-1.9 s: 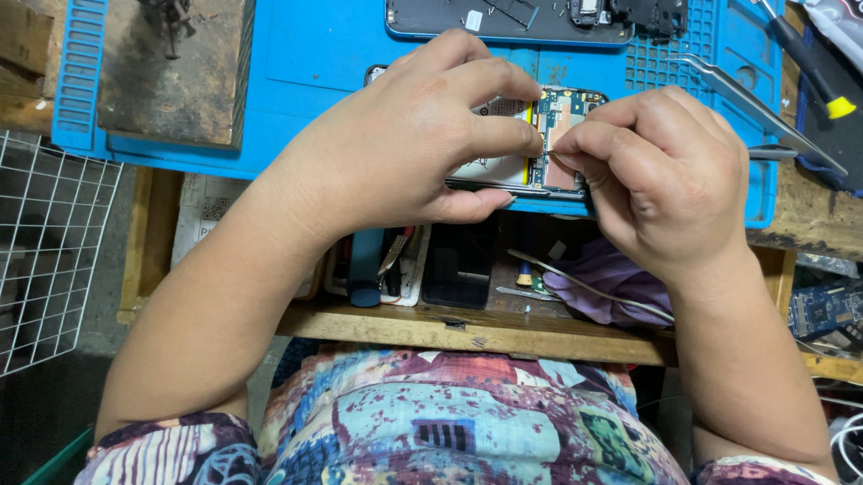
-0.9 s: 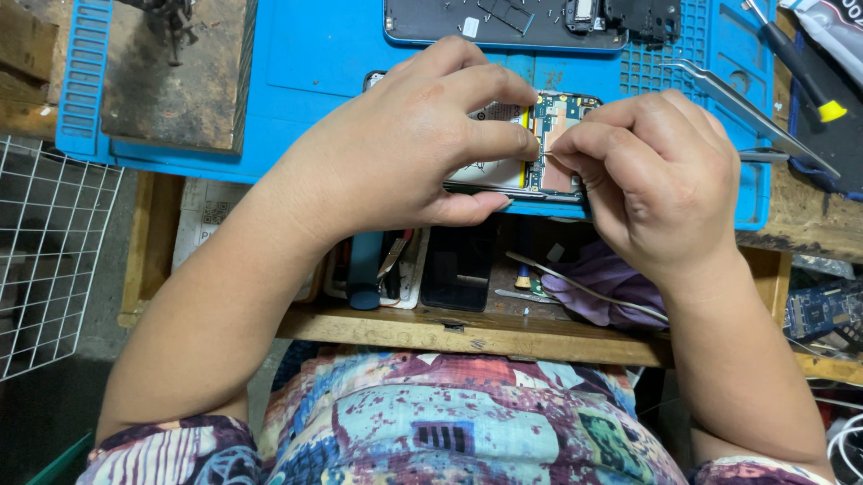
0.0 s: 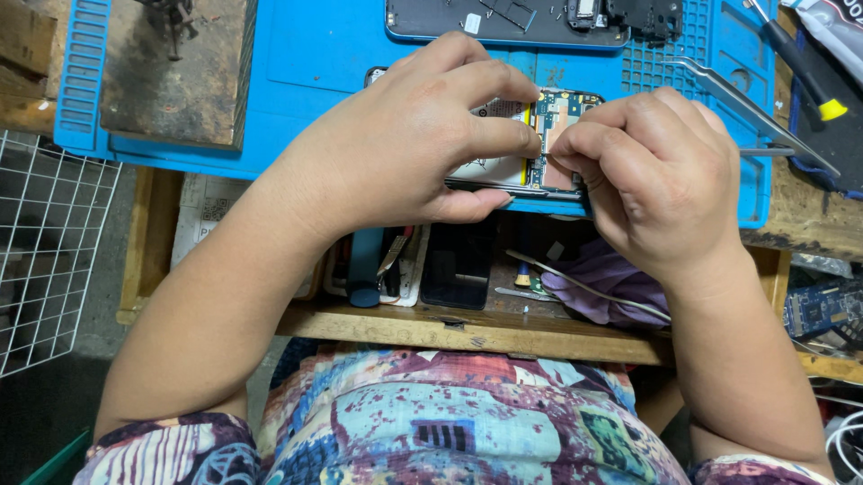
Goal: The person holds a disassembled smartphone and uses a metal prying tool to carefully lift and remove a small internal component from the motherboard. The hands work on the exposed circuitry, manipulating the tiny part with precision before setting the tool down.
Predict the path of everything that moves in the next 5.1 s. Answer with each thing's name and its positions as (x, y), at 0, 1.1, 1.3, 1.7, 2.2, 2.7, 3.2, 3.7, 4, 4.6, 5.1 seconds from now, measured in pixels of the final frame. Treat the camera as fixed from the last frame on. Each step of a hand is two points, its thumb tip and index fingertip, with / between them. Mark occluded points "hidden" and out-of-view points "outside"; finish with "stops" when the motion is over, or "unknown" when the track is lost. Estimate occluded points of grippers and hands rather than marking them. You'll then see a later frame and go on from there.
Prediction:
flat metal prying tool: (663, 152) (646, 146) (682, 130) (700, 126) (700, 121) (701, 124) (672, 147) (640, 137) (644, 153) (639, 160) (640, 161)
left hand: (497, 199)/(525, 148) (492, 211)/(523, 149) (507, 184)/(533, 136) (533, 142)/(542, 129) (540, 145)/(541, 130) (535, 144)/(530, 131) (497, 170)/(514, 138) (494, 178)/(513, 156) stops
right hand: (557, 153)/(572, 148) (604, 136)/(609, 121) (638, 120)/(641, 110) (656, 106)/(662, 97) (660, 101)/(660, 94) (654, 105)/(660, 96) (607, 138)/(598, 136) (585, 160)/(566, 153) (601, 170)/(569, 155) (590, 174)/(558, 157) (584, 174)/(554, 155)

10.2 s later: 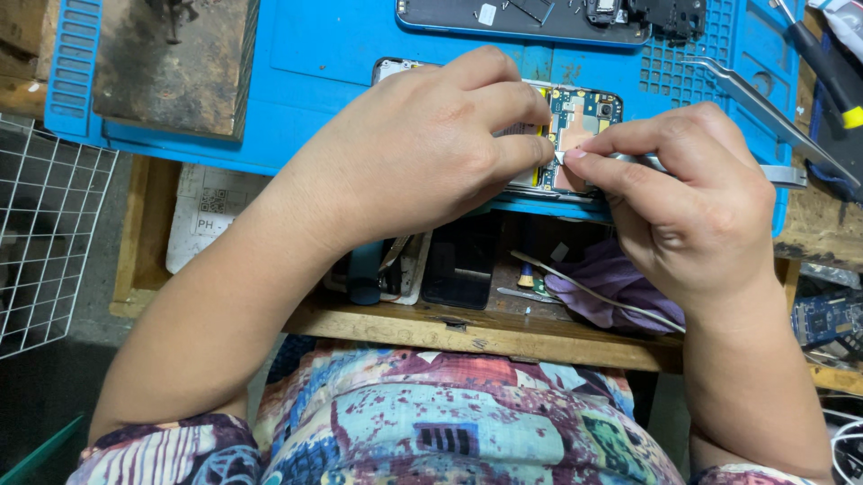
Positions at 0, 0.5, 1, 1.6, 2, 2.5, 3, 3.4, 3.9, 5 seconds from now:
flat metal prying tool: (659, 163) (659, 164) (661, 163) (657, 161) (652, 161) (667, 146) (672, 166) (699, 161) (689, 177) (674, 181)
left hand: (509, 174)/(535, 152) (505, 174)/(533, 155) (511, 175)/(526, 155) (514, 178)/(527, 155) (509, 173)/(527, 145) (508, 174)/(533, 140) (521, 165)/(540, 139) (511, 145)/(526, 127) (516, 157)/(539, 142) (508, 164)/(536, 145)
right hand: (604, 174)/(577, 155) (601, 174)/(576, 158) (607, 172)/(577, 157) (603, 171)/(577, 159) (600, 173)/(573, 160) (613, 163)/(597, 152) (601, 167)/(594, 157) (641, 128)/(644, 115) (625, 137)/(623, 124) (577, 150)/(579, 136)

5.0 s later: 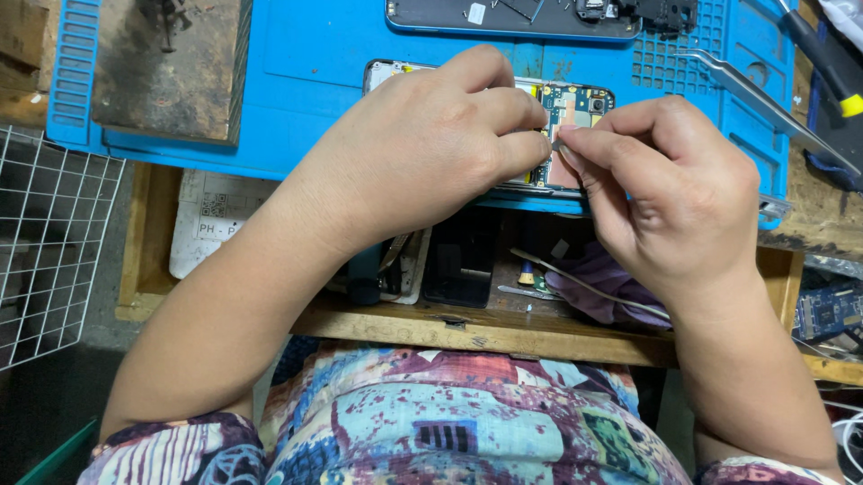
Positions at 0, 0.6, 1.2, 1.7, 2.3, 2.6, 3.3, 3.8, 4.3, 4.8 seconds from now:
flat metal prying tool: (667, 176) (667, 170) (662, 174) (651, 184) (659, 180) (666, 175) stops
right hand: (571, 148)/(572, 134) (573, 151)/(571, 139) (574, 149)/(572, 139) (583, 142)/(585, 133) (594, 139)/(594, 131) (586, 146)/(581, 134) (580, 148)/(578, 136) stops

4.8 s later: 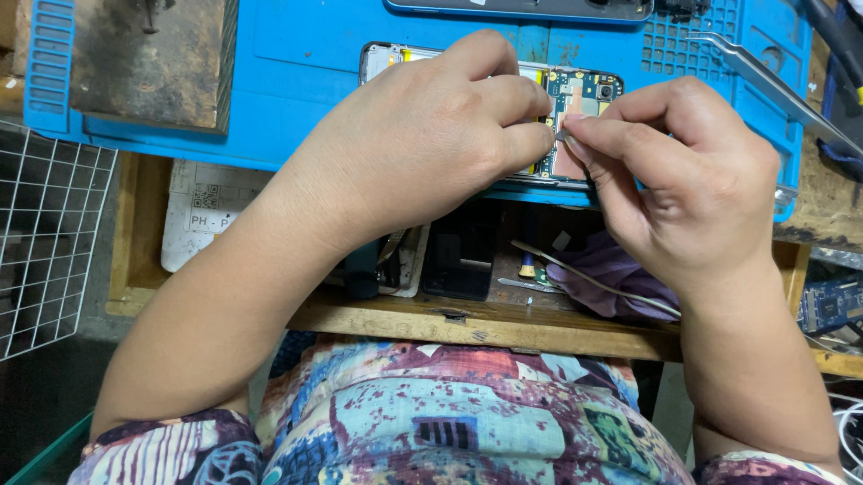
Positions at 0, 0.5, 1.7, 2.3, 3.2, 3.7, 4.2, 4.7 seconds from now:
flat metal prying tool: (673, 166) (673, 165) (802, 128) outside (852, 135) hidden hidden hidden
curved-tip metal tweezers: (790, 98) (790, 98) (790, 98) (850, 53) (582, 89) (508, 117) (601, 179) (578, 250)
left hand: (506, 155)/(519, 137) (506, 156)/(519, 140) (499, 155)/(519, 138) (503, 135)/(537, 104) (526, 100)/(561, 35) (470, 132)/(514, 93) (517, 192)/(534, 160) (604, 265)/(656, 197)
right hand: (583, 136)/(583, 126) (595, 143)/(581, 127) (716, 114)/(745, 78) (832, 113)/(832, 89) (813, 158)/outside (826, 139)/(821, 83) (620, 204)/(688, 145) (630, 193)/(661, 177)

